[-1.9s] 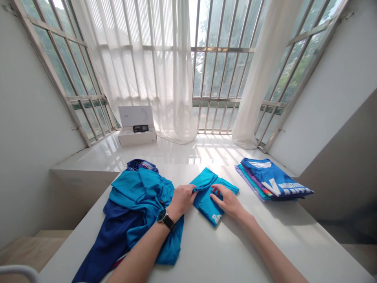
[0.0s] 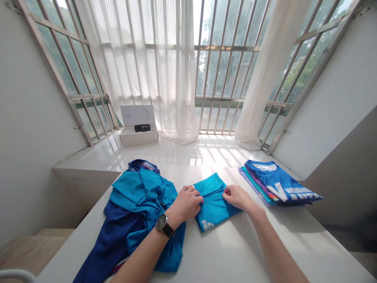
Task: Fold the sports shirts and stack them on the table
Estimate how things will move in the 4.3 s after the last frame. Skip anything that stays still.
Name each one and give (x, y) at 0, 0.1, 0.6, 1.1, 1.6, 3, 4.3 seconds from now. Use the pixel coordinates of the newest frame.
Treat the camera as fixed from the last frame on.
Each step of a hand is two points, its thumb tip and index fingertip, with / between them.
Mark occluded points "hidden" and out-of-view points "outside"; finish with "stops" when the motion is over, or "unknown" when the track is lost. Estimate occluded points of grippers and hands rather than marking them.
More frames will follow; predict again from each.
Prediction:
left hand: (200, 203)/(202, 205) (198, 201)/(197, 203) (199, 200)/(200, 201) (199, 200)/(200, 200) (198, 199)/(200, 198) (202, 200)/(201, 187) (221, 228)/(220, 207)
right hand: (224, 195)/(225, 199) (222, 198)/(226, 205) (220, 194)/(221, 197) (221, 204)/(222, 205) (220, 199)/(225, 202) (221, 198)/(223, 200) (220, 188)/(222, 191)

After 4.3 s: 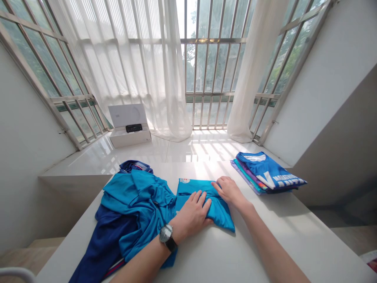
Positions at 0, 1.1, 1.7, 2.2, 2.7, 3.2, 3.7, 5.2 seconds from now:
teal sports shirt with small white logo: (207, 202) (201, 191) (198, 197) (236, 185) (276, 162) (268, 168) stops
teal Dalian marathon shirt: (144, 207) (144, 207) (144, 207) (144, 207) (144, 207) (144, 207) (144, 207) (148, 218)
left hand: (214, 220)/(212, 201) (201, 190)/(204, 183) (187, 182)/(197, 181) (219, 165)/(233, 167) (258, 150)/(266, 151) (268, 165)/(264, 157) (283, 186)/(269, 176) (137, 214)/(137, 215)
right hand: (212, 183)/(215, 185) (235, 183)/(212, 184) (208, 180)/(202, 179) (248, 171)/(239, 164) (281, 149)/(275, 147) (272, 158)/(273, 162) (282, 167)/(282, 170) (182, 215)/(176, 206)

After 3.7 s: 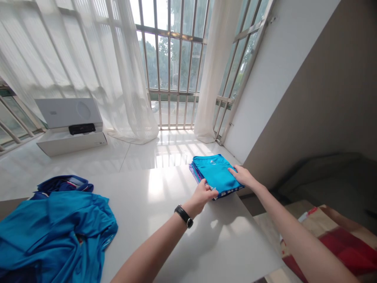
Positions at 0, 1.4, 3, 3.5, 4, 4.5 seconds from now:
teal Dalian marathon shirt: (61, 234) (65, 260) (103, 229) (112, 232) (116, 230) (121, 245)
left hand: (221, 193)/(214, 182) (24, 273)/(31, 269) (93, 202)/(106, 198) (85, 193)/(93, 196) (113, 227)/(112, 216) (78, 210)/(89, 200)
right hand: (229, 169)/(230, 171) (109, 249)/(103, 238) (152, 200)/(154, 201) (139, 212)/(140, 203) (139, 203)/(145, 203) (166, 189)/(167, 187)

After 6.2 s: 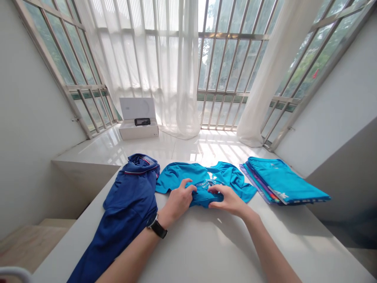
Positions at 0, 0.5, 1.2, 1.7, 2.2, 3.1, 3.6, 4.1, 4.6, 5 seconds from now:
teal Dalian marathon shirt: (205, 185) (206, 183) (203, 186) (205, 221) (205, 221) (207, 221) (212, 219) (209, 216) stops
left hand: (189, 192)/(195, 192) (201, 207)/(197, 199) (180, 176)/(182, 181) (196, 195)/(199, 201) (190, 193)/(184, 189) (202, 235)/(204, 201) (196, 207)/(195, 190) (194, 203)/(193, 188) (171, 186)/(163, 175) (174, 188)/(179, 177)
right hand: (209, 203)/(208, 192) (214, 185)/(217, 187) (223, 181)/(222, 182) (240, 192)/(226, 197) (214, 200)/(216, 206) (236, 183)/(236, 177) (237, 191)/(244, 183) (195, 195)/(200, 183) (197, 187)/(200, 177) (201, 190)/(202, 179)

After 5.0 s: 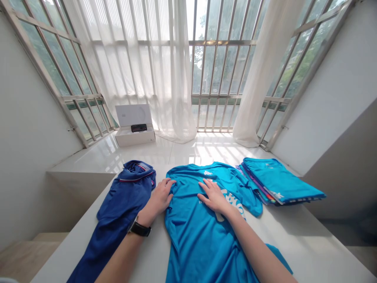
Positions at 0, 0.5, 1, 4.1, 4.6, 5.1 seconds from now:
teal Dalian marathon shirt: (206, 220) (206, 220) (206, 221) hidden (209, 232) (206, 234)
left hand: (170, 194)/(175, 182) (175, 193)/(174, 190) (153, 175)/(149, 172) unknown

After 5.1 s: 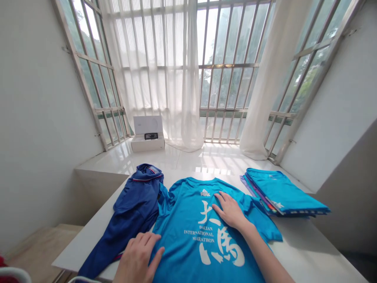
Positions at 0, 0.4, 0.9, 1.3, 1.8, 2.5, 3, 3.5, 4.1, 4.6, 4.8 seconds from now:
teal Dalian marathon shirt: (206, 234) (206, 232) (204, 229) (201, 230) (200, 227) (200, 220) (197, 216) (197, 215) (200, 216) (200, 213) (199, 217)
left hand: (161, 243)/(162, 238) (169, 193)/(166, 189) (148, 174)/(147, 168) (178, 183)/(177, 181) (194, 187)/(190, 178) (226, 192)/(224, 184) (225, 191)/(225, 183) (229, 191)/(225, 180) (225, 183)/(225, 179) (237, 181)/(240, 193) (233, 192)/(236, 190)
right hand: (213, 203)/(215, 194) (214, 202)/(216, 193) (215, 200)/(217, 191) (211, 202)/(213, 192) (236, 194)/(231, 188) (241, 194)/(243, 198) (245, 202)/(250, 204) (246, 195)/(252, 200) (247, 184)/(246, 187) (229, 197)/(228, 196) (234, 203)/(235, 196)

